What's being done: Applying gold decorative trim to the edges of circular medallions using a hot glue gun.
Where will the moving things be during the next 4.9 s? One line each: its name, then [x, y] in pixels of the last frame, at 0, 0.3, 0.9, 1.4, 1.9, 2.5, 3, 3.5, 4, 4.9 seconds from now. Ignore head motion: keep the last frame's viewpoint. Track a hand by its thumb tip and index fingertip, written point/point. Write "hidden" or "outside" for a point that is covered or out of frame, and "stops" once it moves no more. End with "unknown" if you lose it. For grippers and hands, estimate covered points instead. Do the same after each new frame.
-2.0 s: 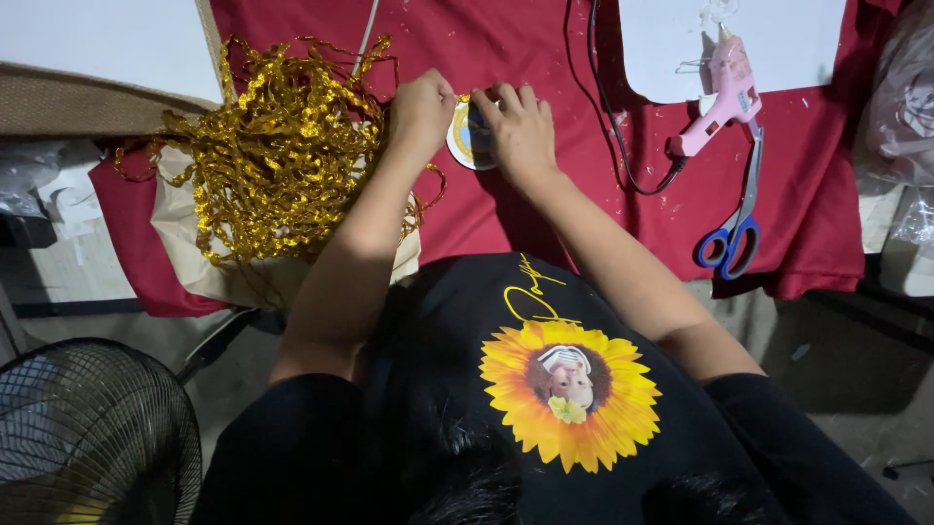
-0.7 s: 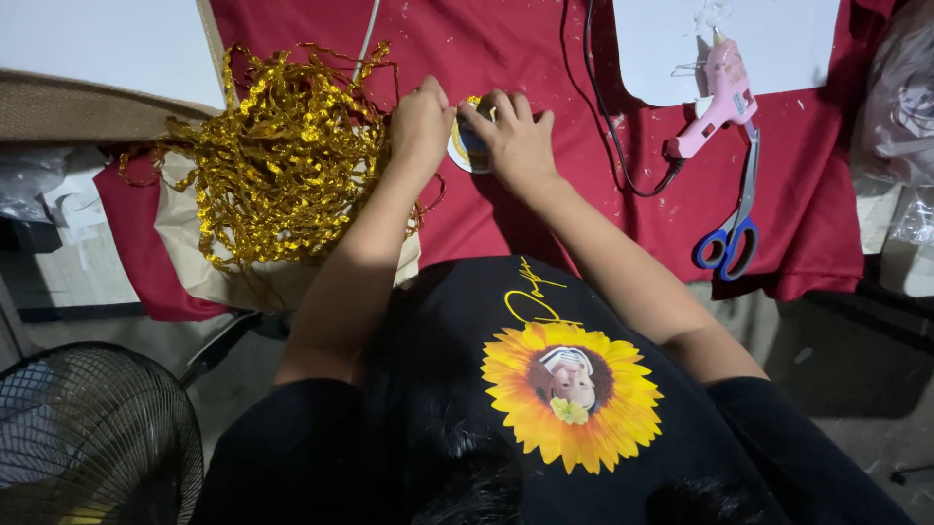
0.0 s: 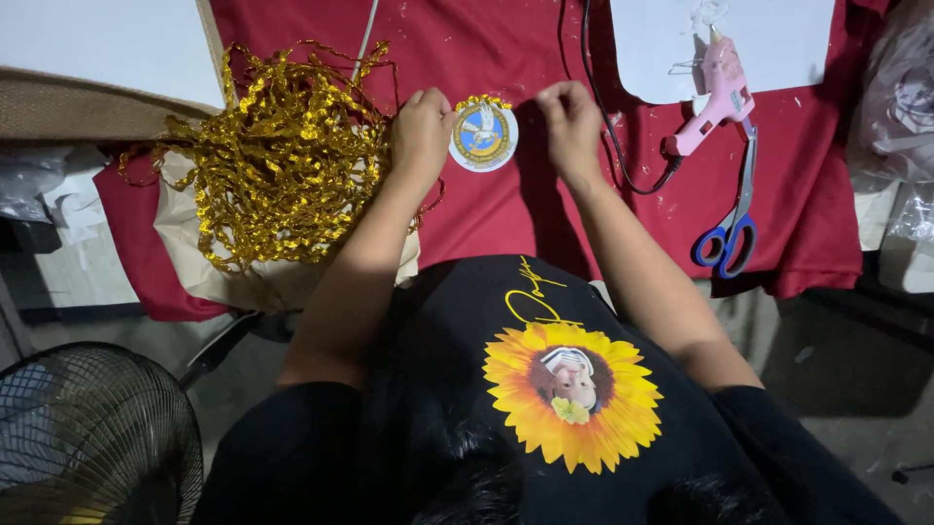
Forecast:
round paper medallion with blue eagle emblem: [482, 136] [482, 136] [484, 134] [485, 132] [488, 124] [481, 127] [482, 130] [487, 126] [470, 139] [506, 138]
left hand: [454, 115]/[442, 115] [452, 125]/[449, 106] [481, 153]/[480, 128] [481, 152]/[480, 132] [485, 144]/[483, 126] [485, 171]/[488, 152] [475, 169]/[455, 146] [472, 140]/[453, 124] [438, 150]/[425, 125] [470, 149]/[462, 122]
right hand: [544, 91]/[546, 96] [569, 84]/[557, 102] [503, 146]/[497, 130] [499, 144]/[496, 126] [501, 128]/[500, 120] [515, 100]/[516, 96] [514, 87]/[521, 82] [563, 87]/[555, 96] [548, 76]/[529, 93] [718, 68]/[706, 76]

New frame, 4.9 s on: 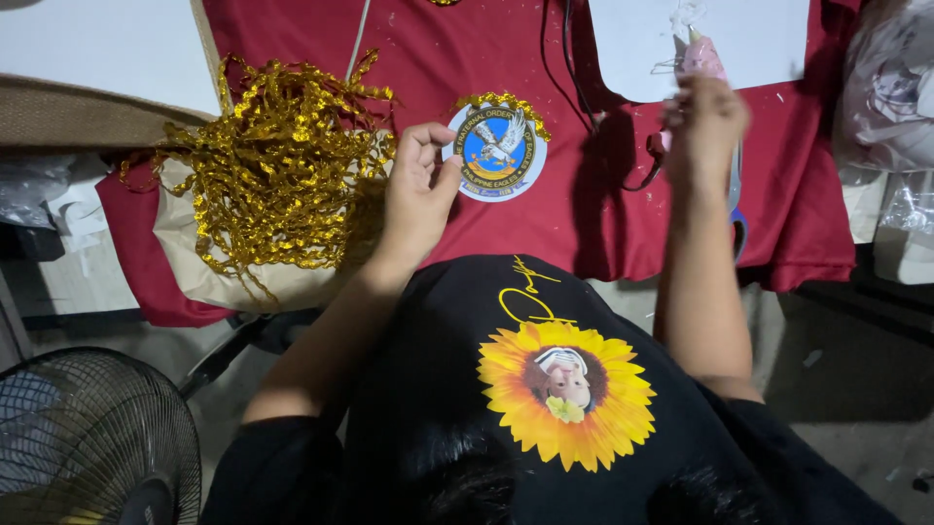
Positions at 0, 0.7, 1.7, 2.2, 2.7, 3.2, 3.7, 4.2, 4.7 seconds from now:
round paper medallion with blue eagle emblem: [495, 149] [511, 163] [502, 187] [514, 186] [462, 146] [455, 145] [459, 138] [447, 130] [445, 116]
left hand: [459, 160]/[450, 134] [473, 168]/[468, 142] [468, 142]/[471, 136] [394, 7]/outside unknown
right hand: [702, 75]/[691, 83] [561, 140]/[559, 145] [539, 144]/[540, 154] [543, 154]/[541, 162] [495, 136]/[495, 139] [504, 134]/[508, 129] [495, 112]/[498, 102] [493, 115]/[501, 110] [484, 140]/[489, 137]

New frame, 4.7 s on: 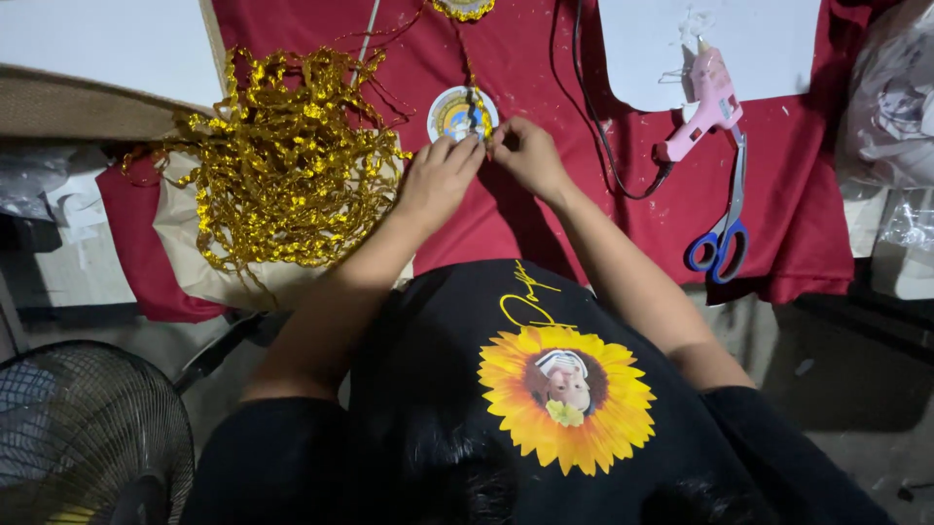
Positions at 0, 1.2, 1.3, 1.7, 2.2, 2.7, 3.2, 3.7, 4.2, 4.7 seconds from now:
round paper medallion with blue eagle emblem: [463, 118] [493, 151] [493, 151] [493, 151] [493, 151] [493, 151] [494, 148] [471, 142] stops
tangled bundle of gold trim: [292, 163] [325, 158] [325, 156] [304, 148] [288, 152] [283, 171] [294, 165] [285, 169] stops
left hand: [466, 174]/[478, 150] outside unknown
right hand: [493, 142]/[498, 139] [550, 162]/[552, 162] [551, 166]/[553, 165] [568, 127]/[571, 124] [449, 82]/[440, 38] [553, 48]/[559, 34] [575, 138]/[581, 153] [522, 175]/[527, 157] [557, 154]/[554, 139] [512, 115]/[518, 98]

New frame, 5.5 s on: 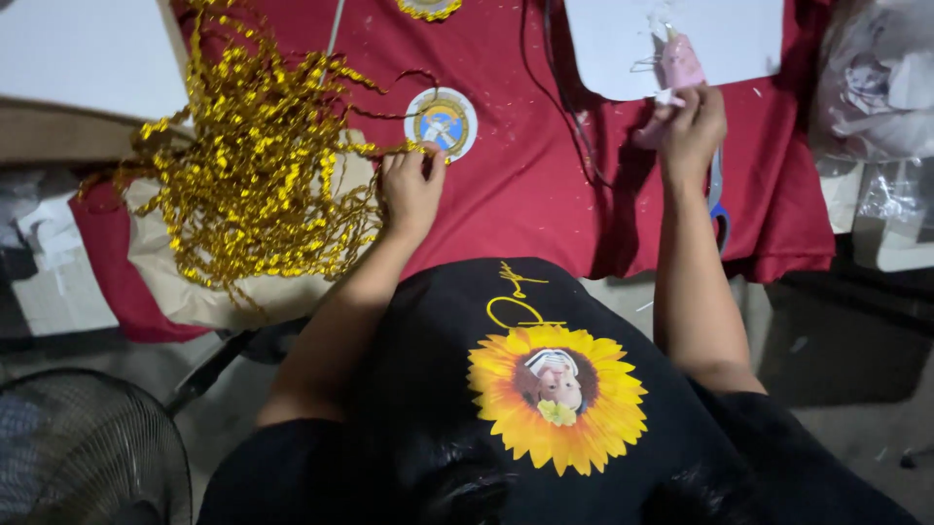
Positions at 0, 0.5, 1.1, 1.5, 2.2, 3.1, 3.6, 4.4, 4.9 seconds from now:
pink hot glue gun: [677, 76] [703, 75] [726, 58] [534, 141] [503, 145] stops
right hand: [686, 94]/[681, 92] [670, 106]/[688, 107] [691, 89]/[697, 82] [542, 164]/[538, 169] [510, 162]/[515, 169] [505, 161]/[513, 166] [506, 161]/[516, 165] stops

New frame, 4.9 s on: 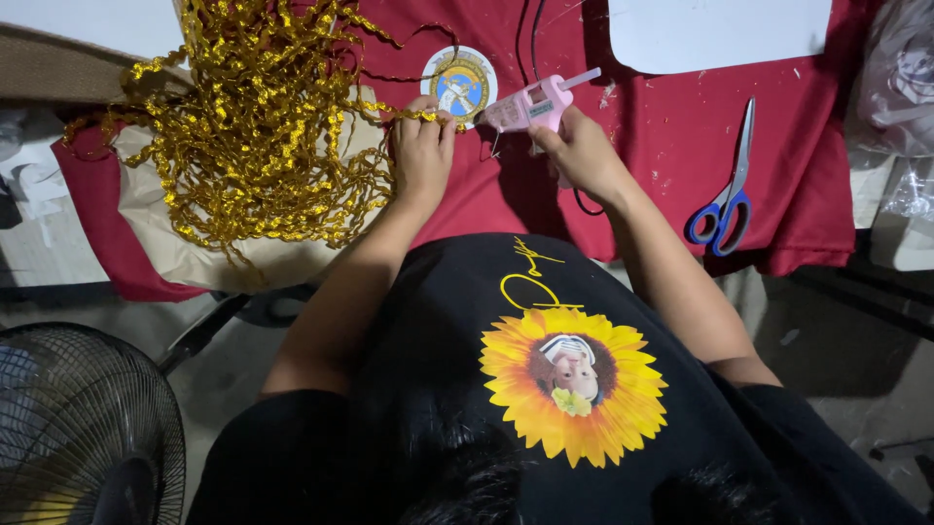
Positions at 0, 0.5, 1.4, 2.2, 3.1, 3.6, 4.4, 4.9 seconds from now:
pink hot glue gun: [533, 106] [541, 104] [554, 92] [552, 90] [558, 85] [557, 76] [557, 72] [593, 43]
right hand: [535, 127]/[542, 133] [542, 123]/[545, 126] [553, 113]/[557, 119] [553, 110]/[555, 116] [556, 103]/[560, 113] [554, 97]/[556, 103] [556, 90]/[556, 98] [596, 70]/[588, 76]

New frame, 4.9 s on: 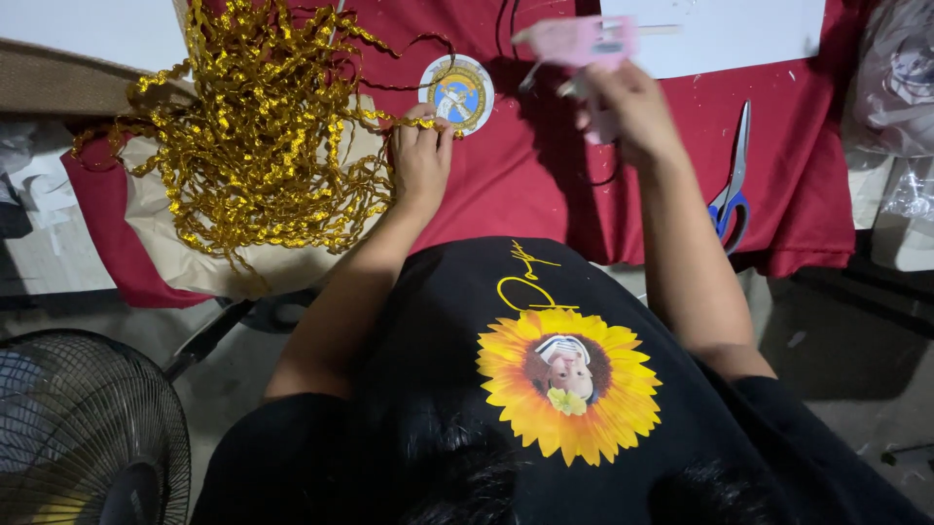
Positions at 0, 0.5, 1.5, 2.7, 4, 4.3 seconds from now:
pink hot glue gun: [587, 45] [711, 49] [717, 55] stops
left hand: [451, 130]/[442, 129] [451, 128]/[442, 126] [451, 133]/[448, 115] [459, 152]/[473, 127] [464, 148]/[479, 117] [467, 146]/[478, 115]
right hand: [591, 72]/[584, 78] [719, 62]/[703, 88] [483, 129]/[481, 113] [516, 109]/[514, 102] [509, 96]/[507, 86] [507, 94]/[503, 82]

